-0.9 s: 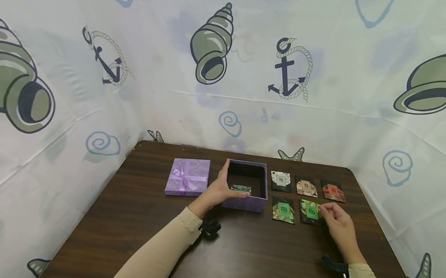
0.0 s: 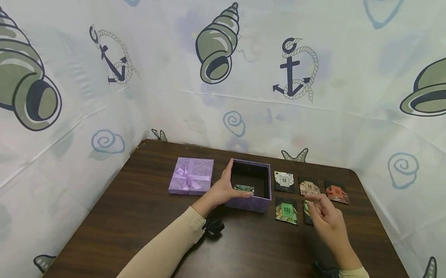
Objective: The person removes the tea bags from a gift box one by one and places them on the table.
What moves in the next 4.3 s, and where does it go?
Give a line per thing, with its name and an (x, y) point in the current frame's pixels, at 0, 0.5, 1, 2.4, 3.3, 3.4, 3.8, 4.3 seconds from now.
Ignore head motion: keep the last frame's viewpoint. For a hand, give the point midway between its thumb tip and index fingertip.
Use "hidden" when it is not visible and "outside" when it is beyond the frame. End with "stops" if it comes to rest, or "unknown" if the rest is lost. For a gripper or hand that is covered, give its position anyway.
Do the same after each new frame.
right hand: (301, 200) (274, 184) (248, 169) (230, 175) (232, 184) (233, 185) (232, 182) (235, 171)

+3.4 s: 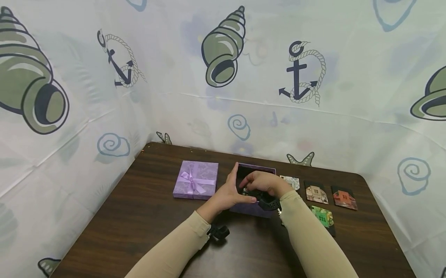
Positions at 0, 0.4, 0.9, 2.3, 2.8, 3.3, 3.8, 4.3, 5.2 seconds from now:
teal and black tea bag: (249, 193) (250, 193) (249, 188) (258, 166) (269, 177) (297, 192) (336, 210) (353, 222) (355, 229)
right hand: (238, 189) (237, 186) (240, 175) (251, 165) (265, 174) (296, 189) (333, 204) (352, 212) (344, 219)

